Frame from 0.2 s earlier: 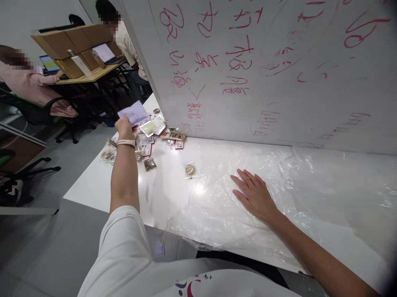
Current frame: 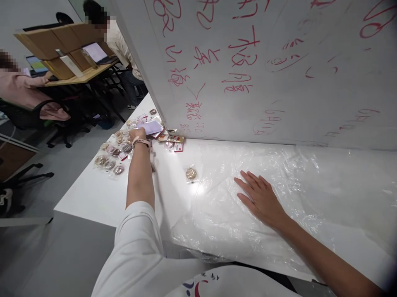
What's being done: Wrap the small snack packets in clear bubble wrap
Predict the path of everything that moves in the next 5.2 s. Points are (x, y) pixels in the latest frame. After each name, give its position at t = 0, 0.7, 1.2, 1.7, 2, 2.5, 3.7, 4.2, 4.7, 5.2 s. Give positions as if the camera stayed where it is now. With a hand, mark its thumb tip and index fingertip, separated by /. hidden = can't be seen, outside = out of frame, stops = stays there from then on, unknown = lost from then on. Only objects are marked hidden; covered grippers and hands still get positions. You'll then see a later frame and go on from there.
purple snack packet: (132, 118) (162, 142) (308, 258) (316, 269) (316, 269) (293, 232) hidden hidden hidden hidden
green and silver snack packet: (154, 132) (192, 152) (264, 217) (267, 219) (267, 219) (265, 208) (255, 232) (259, 236) (269, 244) (261, 237)
clear plastic wrap sheet: (239, 206) (239, 206) (239, 206) (245, 201) (244, 191) (250, 184) (246, 208) (236, 209) (259, 213) (269, 214)
right hand: (240, 194)/(235, 179) (258, 184)/(249, 169) (325, 246)/(307, 221) (319, 272)/(303, 265) (293, 204)/(290, 205) (269, 220)/(264, 196) (260, 266)/(257, 229) (261, 262)/(257, 228) (266, 253)/(255, 228) (361, 287)/(356, 271)

